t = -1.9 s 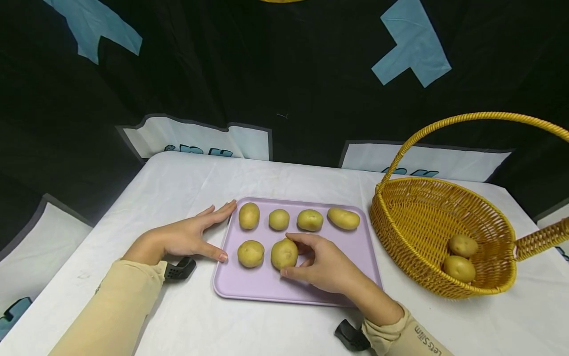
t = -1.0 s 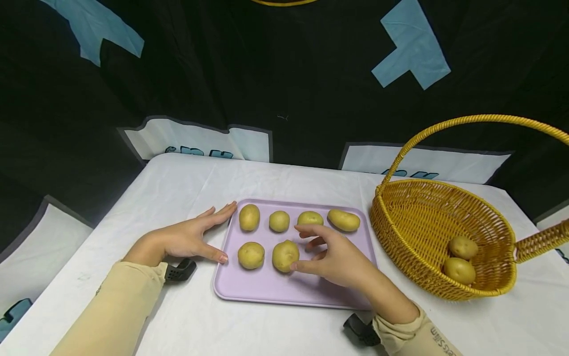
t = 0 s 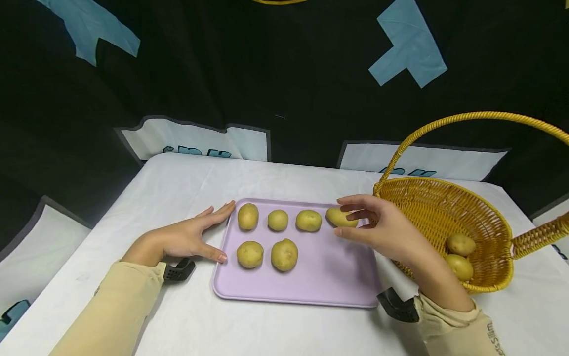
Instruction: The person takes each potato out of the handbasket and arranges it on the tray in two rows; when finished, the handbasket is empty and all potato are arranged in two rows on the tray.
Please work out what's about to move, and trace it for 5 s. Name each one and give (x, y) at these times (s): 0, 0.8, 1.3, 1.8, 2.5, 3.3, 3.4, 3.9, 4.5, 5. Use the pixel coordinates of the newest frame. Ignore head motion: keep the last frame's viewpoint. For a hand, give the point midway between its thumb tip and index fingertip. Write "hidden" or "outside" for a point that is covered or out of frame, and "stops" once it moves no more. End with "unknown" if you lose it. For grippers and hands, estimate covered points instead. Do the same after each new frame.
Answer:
oval yellow potato: (461, 244) (461, 244) (461, 244) (456, 247) (440, 233) (431, 217) (427, 216) (391, 226) (346, 241) (323, 251)
right hand: (330, 217) (416, 204) unknown

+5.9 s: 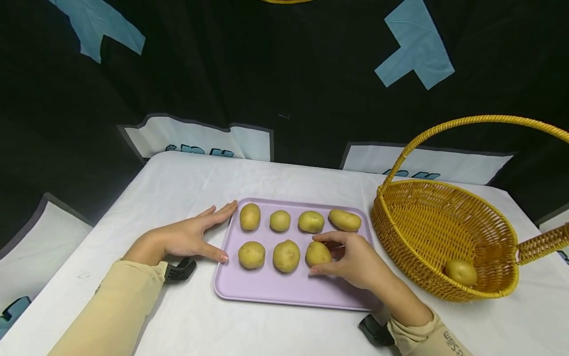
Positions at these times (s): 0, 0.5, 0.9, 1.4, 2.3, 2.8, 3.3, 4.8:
smooth yellow potato: (461, 273) (461, 273) (461, 273) hidden hidden (457, 268) (451, 268) (407, 241)
right hand: (304, 254) (307, 253) (316, 250) (353, 231) (429, 248) (436, 258) (434, 263) (392, 238)

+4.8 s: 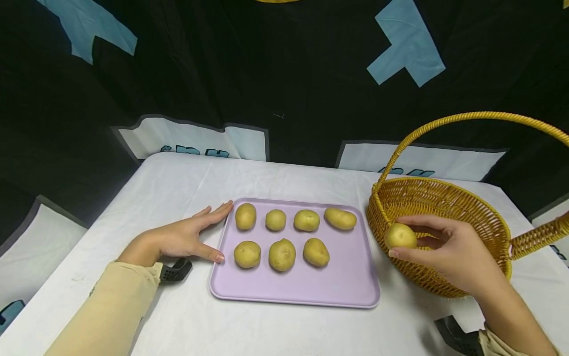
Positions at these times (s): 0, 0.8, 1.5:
smooth yellow potato: (400, 238) (352, 258) hidden
right hand: (386, 235) (337, 259) unknown

